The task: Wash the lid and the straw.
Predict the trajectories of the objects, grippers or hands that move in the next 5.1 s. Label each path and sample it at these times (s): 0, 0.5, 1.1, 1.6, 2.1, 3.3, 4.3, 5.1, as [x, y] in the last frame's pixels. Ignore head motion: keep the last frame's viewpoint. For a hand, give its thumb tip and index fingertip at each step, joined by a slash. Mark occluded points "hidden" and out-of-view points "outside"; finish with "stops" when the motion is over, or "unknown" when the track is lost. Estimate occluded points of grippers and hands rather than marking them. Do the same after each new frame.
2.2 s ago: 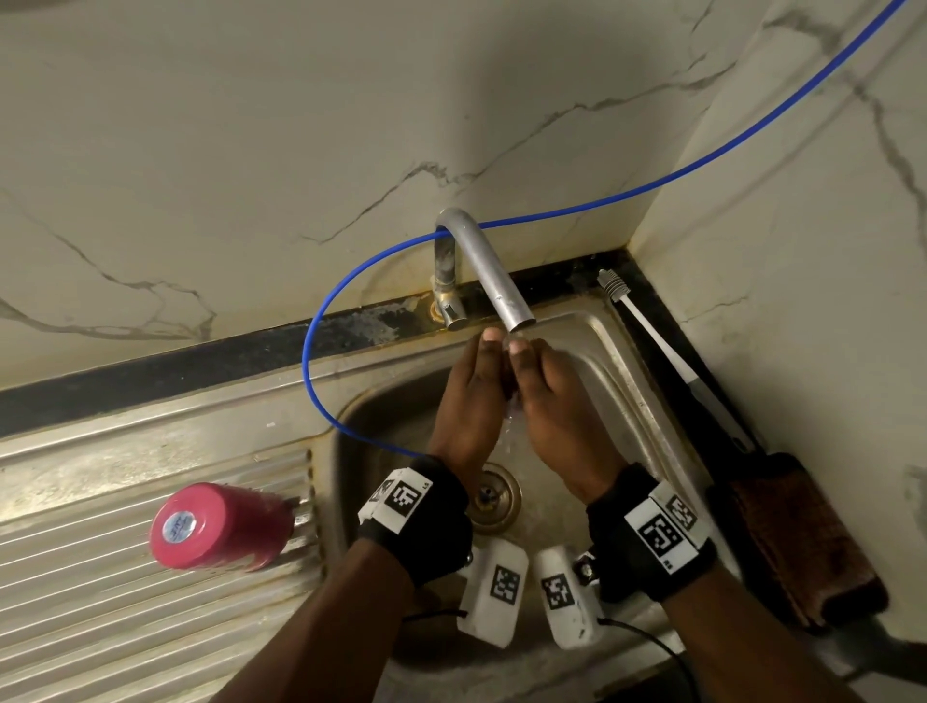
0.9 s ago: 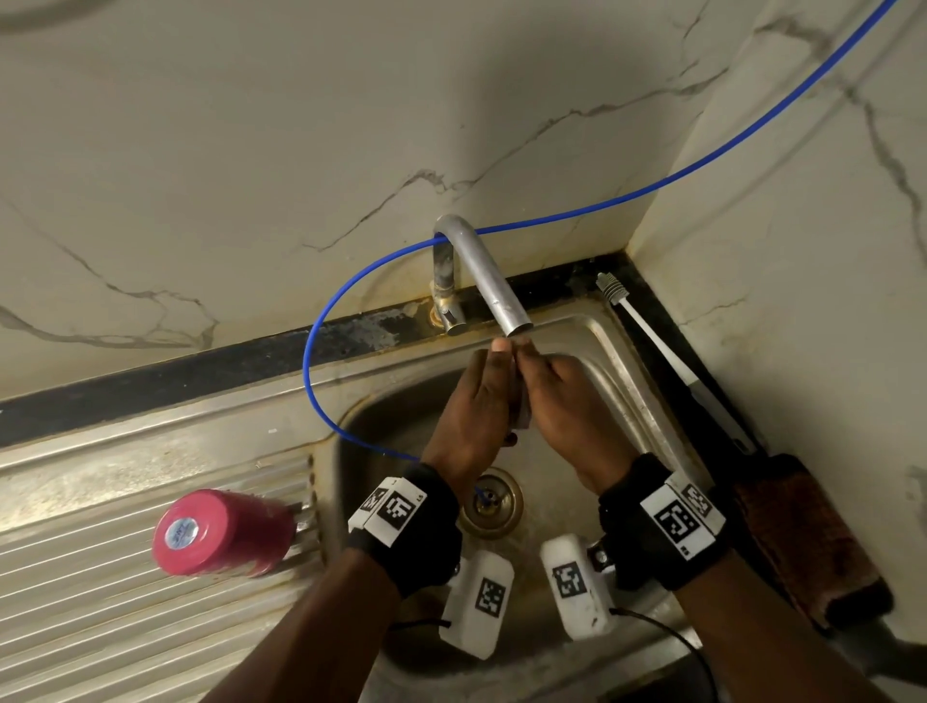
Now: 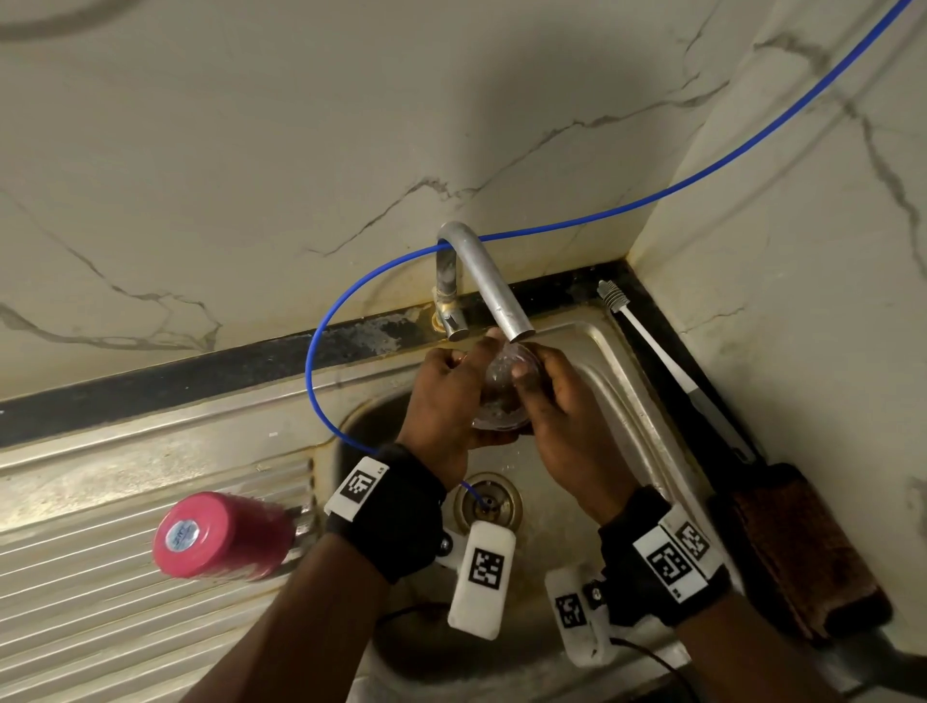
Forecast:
left hand: [495, 330]/[492, 349] [501, 361]/[530, 356] [486, 372]/[517, 348] [486, 373]/[513, 355] [457, 359]/[487, 342] [456, 353]/[487, 356] [476, 347]/[508, 349] [454, 329]/[528, 352]
right hand: [519, 359]/[508, 343] [545, 336]/[523, 349] [516, 350]/[514, 345] [530, 348]/[510, 347] [548, 364]/[526, 335] [536, 360]/[521, 347] [526, 386]/[526, 351] [486, 386]/[519, 351]

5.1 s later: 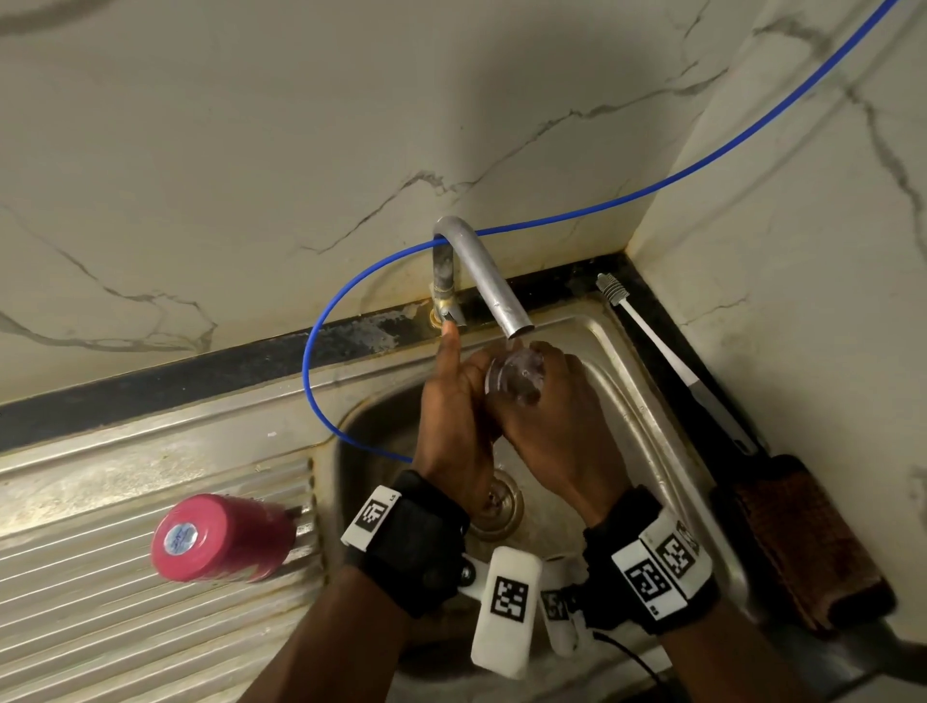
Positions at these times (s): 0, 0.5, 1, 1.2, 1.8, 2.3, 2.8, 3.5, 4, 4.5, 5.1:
clear plastic lid: [516, 380] [499, 395] [492, 388] [491, 387] [491, 378] [518, 374] [498, 379] [472, 498] [459, 541] [462, 549] [421, 566]
left hand: [452, 326]/[527, 348] [466, 356]/[496, 351] [468, 344]/[489, 342] [459, 352]/[472, 345] [461, 329]/[473, 341] [481, 344]/[499, 336] [468, 350]/[483, 352] [434, 472]/[453, 482] [424, 558]/[423, 519] [439, 568]/[429, 528] [394, 593]/[383, 572]
right hand: [485, 383]/[518, 347] [536, 380]/[532, 363] [532, 365]/[520, 354] [532, 369]/[512, 350] [522, 374]/[505, 332] [526, 395]/[528, 335] [497, 419]/[515, 359] [489, 544]/[483, 485] [505, 534]/[495, 518] [496, 534]/[492, 526] [440, 544]/[441, 528]

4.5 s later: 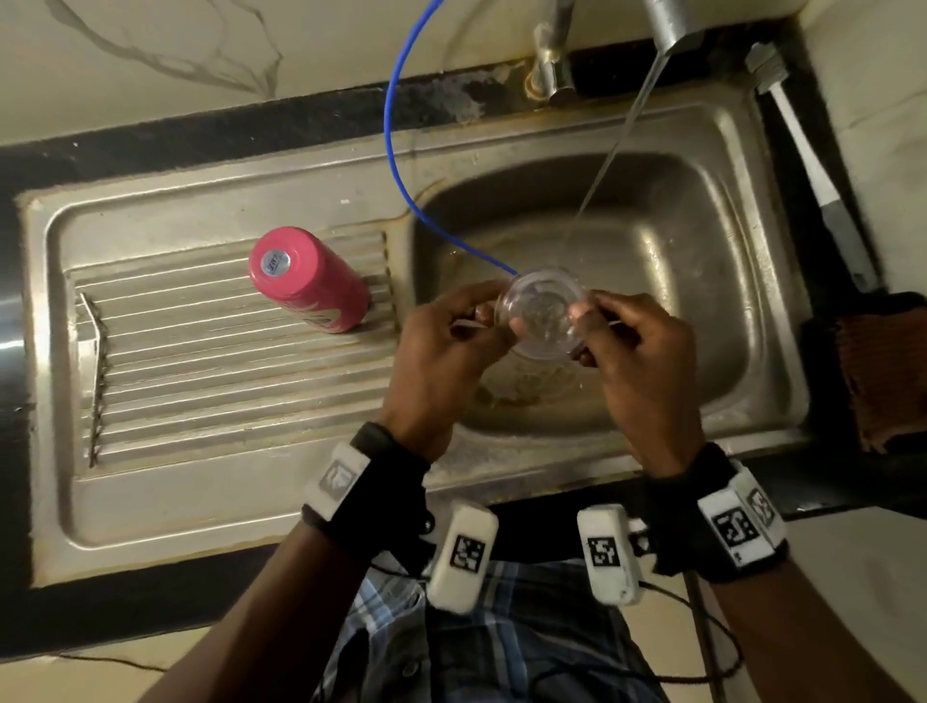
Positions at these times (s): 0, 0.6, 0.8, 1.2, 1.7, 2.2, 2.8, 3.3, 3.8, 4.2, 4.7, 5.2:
clear plastic lid: [545, 315] [494, 335] [429, 355] [357, 376] [352, 379] hidden hidden [351, 379] stops
bent metal straw: [98, 374] [98, 374] [98, 374] [98, 374] [98, 374] [98, 374] [109, 378] [232, 357] [590, 218] [606, 172] [590, 169] [602, 161]
left hand: [524, 322]/[515, 289] [469, 350]/[458, 333] [405, 366]/[394, 348] [335, 392]/[323, 371] [330, 388]/[321, 372] [240, 488]/[204, 404] [237, 479]/[205, 411] [238, 497]/[191, 408] [343, 439]/[313, 412] [356, 463]/[321, 424] [352, 460]/[323, 423] [352, 455]/[323, 420]
right hand: [586, 302]/[580, 297] [517, 315]/[517, 305] [445, 336]/[449, 322] [375, 361]/[380, 351] [375, 359]/[379, 359] [99, 374]/[126, 382] [81, 367]/[98, 361] [225, 359]/[238, 371] [579, 246]/[583, 265] [597, 177]/[594, 201] [590, 170]/[585, 188] [603, 155]/[599, 164]

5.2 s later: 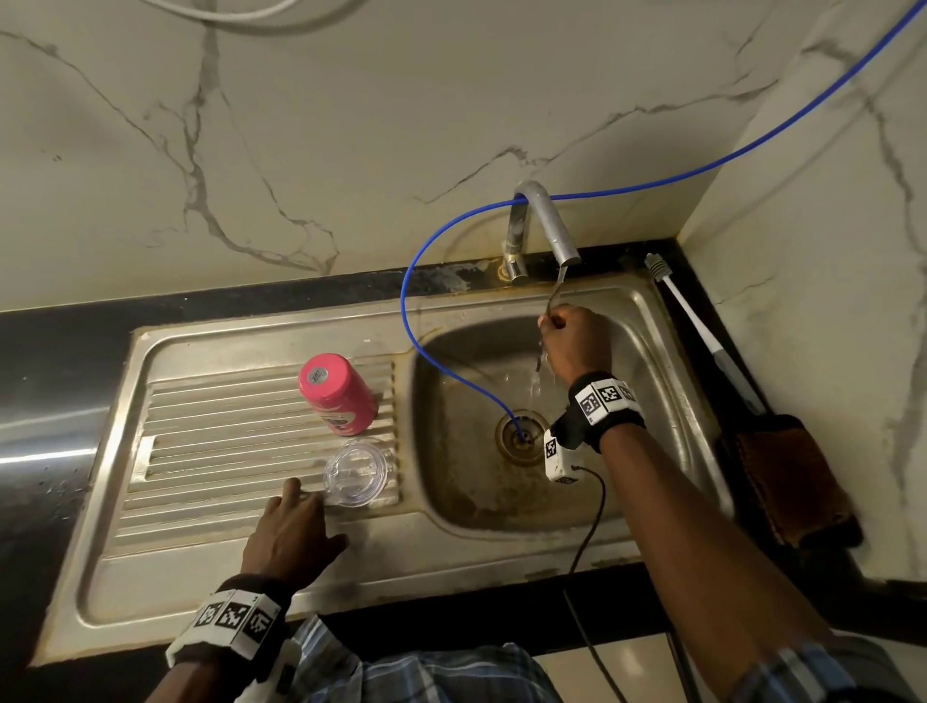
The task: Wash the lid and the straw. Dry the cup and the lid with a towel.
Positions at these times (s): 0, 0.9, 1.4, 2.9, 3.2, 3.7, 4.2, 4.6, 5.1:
bent metal straw: [546, 319] [550, 320] [559, 359] [202, 451] [200, 453] [210, 439] stops
left hand: [348, 541]/[327, 509] [348, 539]/[327, 511] [344, 537]/[323, 509] [188, 552]/[146, 509] [189, 551]/[147, 509] [189, 565]/[154, 518] [399, 482]/[408, 458] [510, 320]/[506, 287] [506, 310]/[519, 249]
right hand: [544, 315]/[544, 321] [547, 321]/[547, 331] [551, 371]/[554, 375] [203, 434]/[210, 424] [194, 434]/[213, 433] [269, 508]/[278, 518] [523, 400]/[520, 413] [553, 360]/[549, 359] [571, 386]/[564, 390]

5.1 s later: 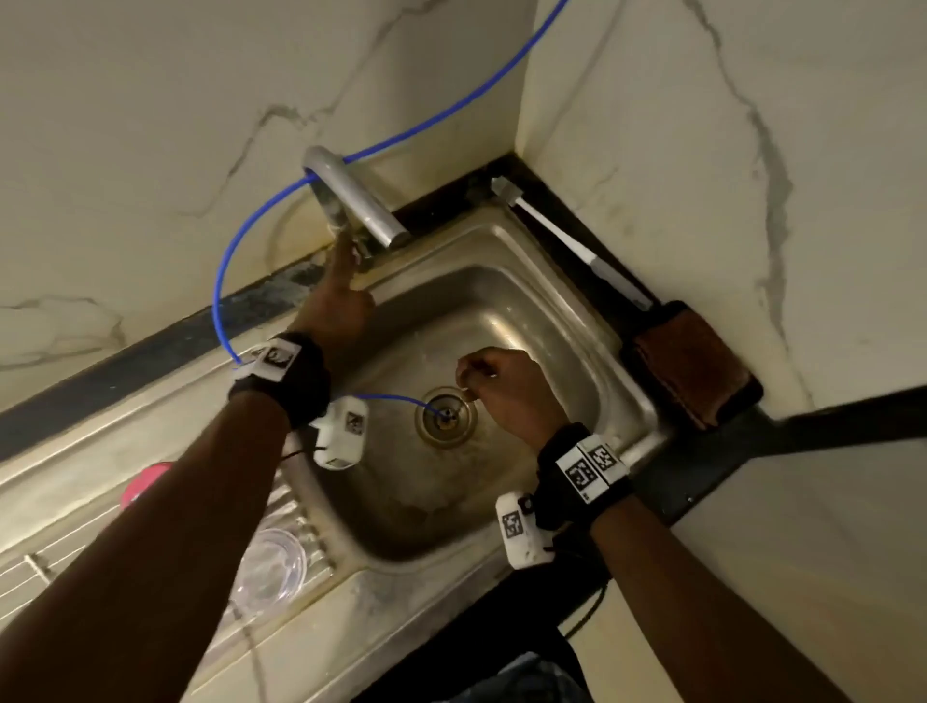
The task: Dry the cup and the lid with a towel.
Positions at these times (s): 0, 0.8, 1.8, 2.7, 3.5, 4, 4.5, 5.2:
red checked towel: [692, 365] [690, 362] [713, 359] [478, 341] [375, 500] [382, 572] [372, 557] [349, 522]
left hand: [362, 308]/[346, 232] [662, 460]/[686, 404] [685, 403]/[700, 364] [429, 355]/[385, 354] [297, 483]/[309, 451] [296, 606]/[283, 587] [288, 580]/[252, 615] [258, 637]/[234, 570]
right hand: [464, 369]/[459, 375] [730, 386]/[748, 375] [768, 336]/[778, 326] [562, 260]/[562, 194] [445, 469]/[397, 466] [412, 525]/[373, 515] [396, 556]/[350, 518] [355, 519]/[335, 481]

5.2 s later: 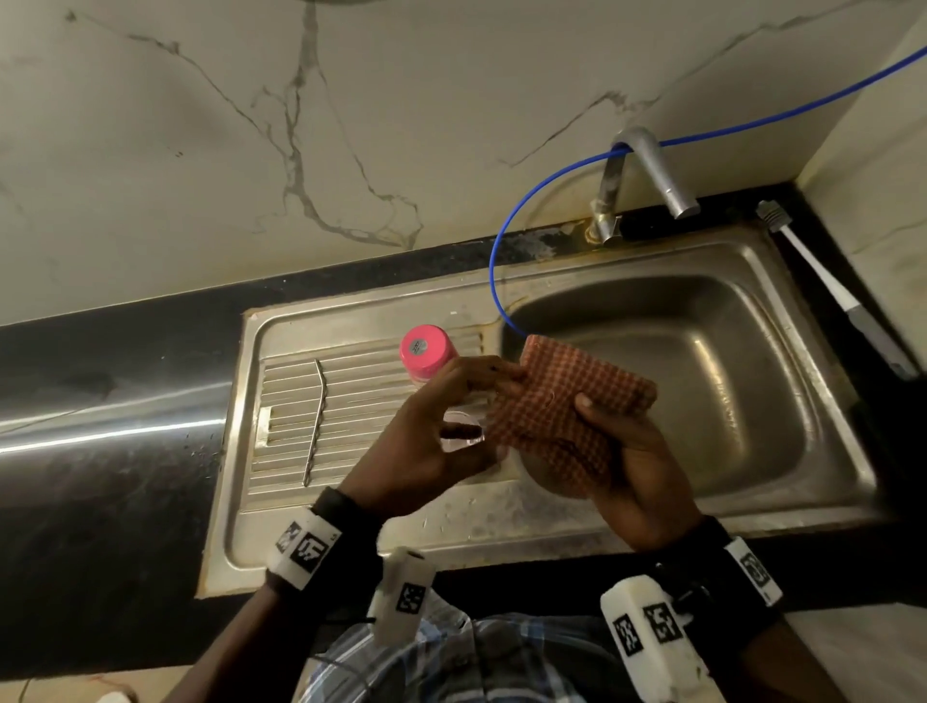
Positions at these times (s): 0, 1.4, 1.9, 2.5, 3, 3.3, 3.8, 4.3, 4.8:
red checked towel: [568, 410] [536, 387] [620, 385] [560, 444] [579, 441] [606, 434] [588, 444] [593, 379] [494, 286]
pink cup with bear face: [427, 357] [427, 357] [427, 357] [427, 357] [427, 357] [427, 357] [444, 370] [475, 356] [460, 312]
left hand: [500, 442]/[508, 388] [455, 286]/[548, 319] [490, 330]/[558, 373] [456, 331]/[461, 309] [566, 403]/[584, 348] [430, 367]/[420, 312] [437, 381]/[445, 323] [448, 369]/[454, 372] [471, 356]/[451, 320]
right hand: [582, 404]/[564, 378] [526, 403]/[518, 364] [640, 358]/[612, 342] [585, 413]/[557, 398] [599, 400]/[551, 386] [661, 408]/[620, 398] [630, 416]/[588, 402] [612, 355]/[591, 335] [488, 327]/[482, 253]

